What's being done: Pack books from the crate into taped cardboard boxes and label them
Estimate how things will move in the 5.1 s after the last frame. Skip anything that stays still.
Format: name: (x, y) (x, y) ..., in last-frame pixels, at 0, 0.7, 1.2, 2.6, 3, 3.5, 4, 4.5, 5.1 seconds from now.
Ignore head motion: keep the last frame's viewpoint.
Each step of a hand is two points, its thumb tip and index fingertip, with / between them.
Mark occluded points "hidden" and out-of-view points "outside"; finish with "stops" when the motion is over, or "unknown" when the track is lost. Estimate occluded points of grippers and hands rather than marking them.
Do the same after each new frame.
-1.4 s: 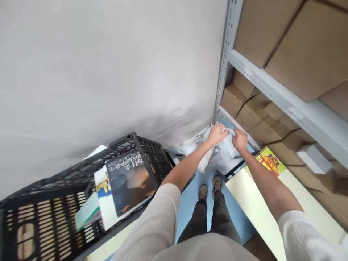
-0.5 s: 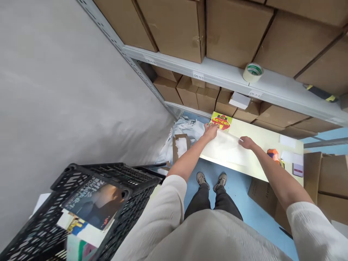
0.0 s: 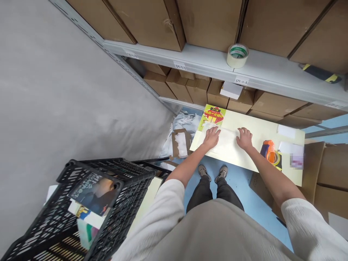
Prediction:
yellow-green picture book: (212, 119) (212, 119) (211, 120) (210, 103) (226, 121) (226, 141) stops
left hand: (216, 137)/(220, 131) (210, 149)/(211, 141) (210, 136)/(210, 126) (209, 138)/(213, 130) (212, 138)/(213, 130) (214, 137)/(215, 130) (218, 145)/(219, 135) (220, 148)/(219, 136) (220, 149)/(220, 136)
right hand: (237, 137)/(237, 129) (229, 150)/(229, 143) (218, 125)/(222, 120) (220, 108)/(221, 108) (234, 123)/(235, 123) (235, 142)/(235, 142) (234, 146)/(236, 141) (241, 147)/(245, 146) (234, 145)/(236, 142)

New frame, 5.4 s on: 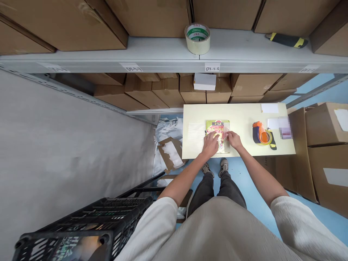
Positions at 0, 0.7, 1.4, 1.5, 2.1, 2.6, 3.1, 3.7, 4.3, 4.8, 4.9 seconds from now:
translucent plastic wrapping sheet: (217, 139) (219, 139) (211, 137) (206, 136) (201, 137) (218, 133) (221, 132) stops
yellow-green picture book: (217, 136) (218, 136) (211, 132) (206, 132) (201, 135) (218, 130) (221, 129) stops
black and yellow utility knife: (272, 141) (272, 141) (272, 141) (272, 141) (272, 141) (272, 141) (272, 141) (271, 138) (277, 125) (214, 129) (211, 126)
left hand: (217, 143)/(220, 135) (225, 142)/(227, 137) (213, 137)/(210, 127) (205, 136)/(202, 127) (190, 139)/(190, 134) (209, 133)/(208, 130) (210, 134)/(209, 127) (228, 140)/(229, 134) (227, 141)/(229, 137) (199, 138)/(201, 132) (197, 137)/(199, 131)
right hand: (228, 134)/(226, 134) (230, 135)/(230, 136) (218, 123)/(217, 131) (213, 126)/(213, 131) (212, 136)/(213, 133) (229, 132)/(230, 129) (239, 132)/(237, 130) (271, 143)/(271, 140) (275, 134)/(272, 129) (214, 131)/(216, 132) (211, 128)/(213, 129)

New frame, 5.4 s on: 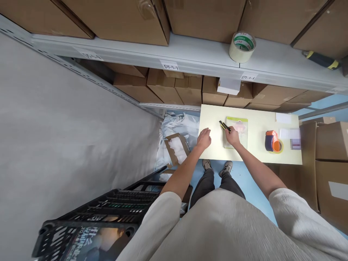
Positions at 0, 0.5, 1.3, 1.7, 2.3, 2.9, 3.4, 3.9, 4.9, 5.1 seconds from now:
translucent plastic wrapping sheet: (237, 135) (237, 135) (237, 135) (237, 135) (237, 135) (237, 135) (236, 135) (231, 135) (213, 125) (213, 126)
yellow-green picture book: (237, 133) (237, 133) (237, 133) (237, 133) (237, 133) (237, 133) (235, 133) (231, 132) (213, 123) (213, 124)
black and yellow utility knife: (225, 127) (225, 146) (240, 140) (277, 115) (311, 69) (317, 72) stops
left hand: (208, 137)/(211, 130) (207, 138)/(210, 132) (208, 143)/(211, 135) (217, 140)/(218, 133) (232, 137)/(234, 131) (231, 138)/(231, 133) (229, 139)/(229, 133) (223, 135)/(221, 129) (207, 129)/(205, 123) (207, 128)/(205, 123)
right hand: (226, 129)/(226, 129) (226, 149)/(226, 147) (239, 149)/(238, 138) (283, 120)/(274, 119) (313, 76)/(311, 72) (283, 107)/(276, 104) (247, 137)/(245, 134) (240, 137)/(240, 137) (220, 125)/(221, 125) unknown

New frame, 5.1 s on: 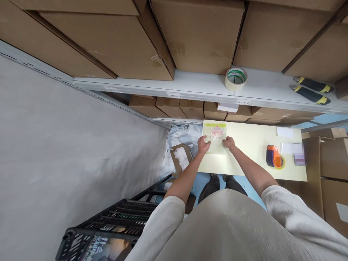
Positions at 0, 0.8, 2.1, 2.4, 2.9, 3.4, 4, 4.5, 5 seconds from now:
left hand: (209, 142)/(207, 137) (208, 140)/(208, 134) (236, 158)/(236, 152) (230, 175)/(228, 169) (197, 248)/(192, 240) outside outside outside outside

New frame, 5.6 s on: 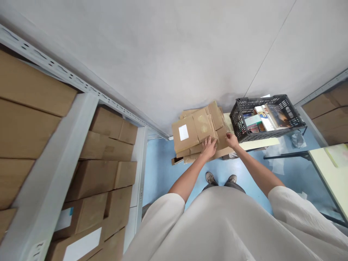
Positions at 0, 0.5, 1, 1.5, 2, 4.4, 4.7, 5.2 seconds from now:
cardboard box with white label: (215, 130) (230, 121) (263, 122) (308, 150) (333, 173) outside outside outside
left hand: (216, 148)/(217, 140) (218, 145)/(217, 138) (237, 129)/(235, 122) (288, 130)/(288, 120) (314, 140)/(311, 139) (337, 145)/(335, 144) (347, 145)/(347, 144) outside
right hand: (225, 138)/(223, 137) (248, 129)/(244, 127) (290, 139)/(286, 137) outside/(338, 160) outside outside outside outside

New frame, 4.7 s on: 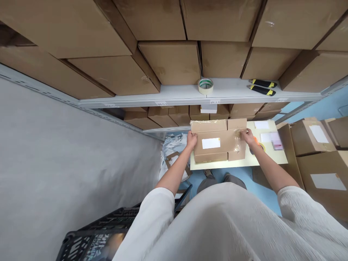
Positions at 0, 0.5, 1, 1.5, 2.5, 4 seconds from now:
cardboard box with white label: (219, 141) (227, 144) (240, 146) (241, 148) (239, 146) (239, 143)
left hand: (197, 133)/(195, 131) (204, 140)/(202, 140) (218, 143)/(215, 139) (220, 145)/(217, 139) (221, 149)/(221, 148) (226, 135)/(221, 128)
right hand: (241, 131)/(244, 129) (254, 128)/(252, 124) (262, 133)/(254, 128) (264, 133)/(256, 126) (253, 139)/(254, 126) (255, 137)/(255, 134)

